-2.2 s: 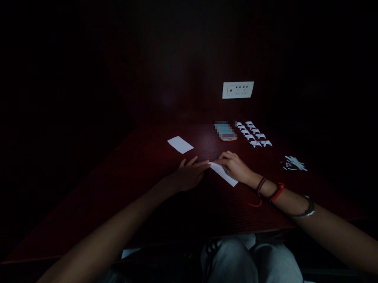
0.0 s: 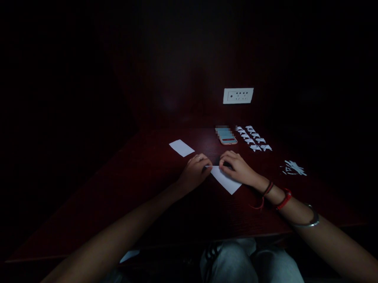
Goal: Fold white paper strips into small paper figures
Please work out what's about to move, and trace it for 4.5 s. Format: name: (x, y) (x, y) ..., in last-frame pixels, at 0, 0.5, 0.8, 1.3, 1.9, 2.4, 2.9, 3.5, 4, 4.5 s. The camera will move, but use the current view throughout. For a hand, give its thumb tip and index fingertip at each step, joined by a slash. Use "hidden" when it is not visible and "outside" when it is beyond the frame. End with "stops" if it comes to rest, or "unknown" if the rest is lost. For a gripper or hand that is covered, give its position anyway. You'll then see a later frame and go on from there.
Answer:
white paper sheet folded into a triangle: (227, 178) (225, 174) (226, 175) (229, 178) (229, 180) (222, 172) (216, 176) stops
left hand: (212, 167)/(212, 168) (207, 164)/(208, 167) (208, 164)/(209, 167) (210, 167)/(211, 167) (211, 176)/(218, 173) (210, 182)/(219, 182) (210, 179)/(215, 173) (211, 179)/(216, 173) stops
right hand: (221, 167)/(221, 168) (230, 163)/(230, 165) (226, 165)/(223, 162) (223, 167)/(222, 168) (223, 170)/(219, 170) (228, 168)/(225, 155) (227, 174)/(219, 173) (229, 178)/(220, 178) (230, 180)/(220, 179) (225, 173)/(217, 172)

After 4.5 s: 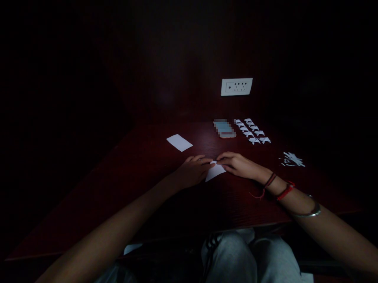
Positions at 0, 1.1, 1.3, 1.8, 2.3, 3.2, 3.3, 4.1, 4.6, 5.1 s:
white paper sheet folded into a triangle: (215, 170) (217, 170) (217, 172) (215, 171) (215, 173) (216, 182) stops
left hand: (208, 172)/(217, 166) (210, 171)/(215, 167) (213, 171)/(216, 167) (212, 162)/(212, 163) (213, 160)/(213, 162) (212, 172)/(214, 169) (215, 176)/(216, 168) (216, 177)/(216, 176) (213, 173)/(215, 176) (214, 173)/(216, 176)
right hand: (224, 167)/(216, 166) (239, 167)/(234, 171) (227, 164)/(221, 163) (220, 163)/(220, 164) (220, 163)/(219, 165) (227, 178)/(221, 170) (227, 180)/(222, 172) (225, 176)/(223, 174) (222, 172)/(218, 175) (223, 173)/(219, 175)

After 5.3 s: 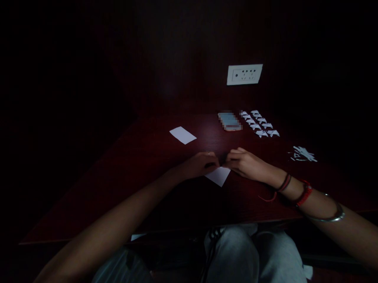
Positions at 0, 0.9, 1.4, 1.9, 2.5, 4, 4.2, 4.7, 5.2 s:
white paper sheet folded into a triangle: (219, 175) (220, 175) (220, 174) (220, 174) (218, 177) (212, 156) stops
left hand: (217, 167)/(221, 169) (214, 169)/(220, 170) (214, 169)/(221, 170) (214, 169)/(219, 171) (215, 169)/(216, 169) (209, 152)/(211, 154) (207, 152)/(208, 154) (206, 150)/(210, 143) (215, 167)/(222, 162)
right hand: (229, 168)/(224, 169) (236, 170)/(230, 170) (245, 166)/(233, 163) (249, 170)/(240, 168) (229, 167)/(227, 169) (219, 153)/(218, 154) (221, 153)/(219, 154) (226, 149)/(224, 152) (228, 161)/(223, 155)

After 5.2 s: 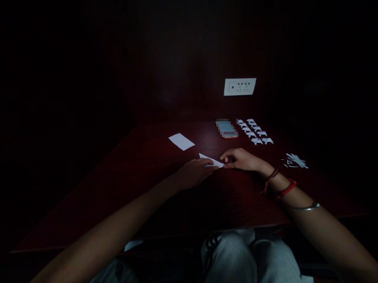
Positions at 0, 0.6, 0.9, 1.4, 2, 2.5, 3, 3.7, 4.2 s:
left hand: (212, 173)/(219, 168) (219, 176)/(225, 166) stops
right hand: (225, 167)/(221, 161) (229, 164)/(227, 166) (229, 164)/(228, 166) (229, 164)/(228, 167) (231, 164)/(229, 166) (231, 164)/(229, 166) (230, 162)/(229, 165) stops

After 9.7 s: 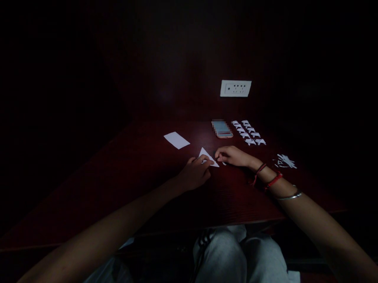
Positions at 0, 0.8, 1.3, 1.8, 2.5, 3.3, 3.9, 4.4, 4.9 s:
left hand: (209, 172)/(215, 165) (209, 172)/(215, 167) (209, 172)/(215, 168) (209, 172)/(212, 167) (219, 168)/(224, 165) (224, 161)/(226, 160) (254, 165)/(254, 164) (215, 152)/(216, 149) (198, 165)/(200, 163)
right hand: (219, 159)/(217, 160) (218, 162)/(218, 163) (221, 161)/(221, 163) (224, 160)/(224, 162) (256, 167)/(256, 169) (268, 167)/(252, 167) (292, 169)/(275, 167) (289, 163)/(272, 160) (213, 172)/(205, 160)

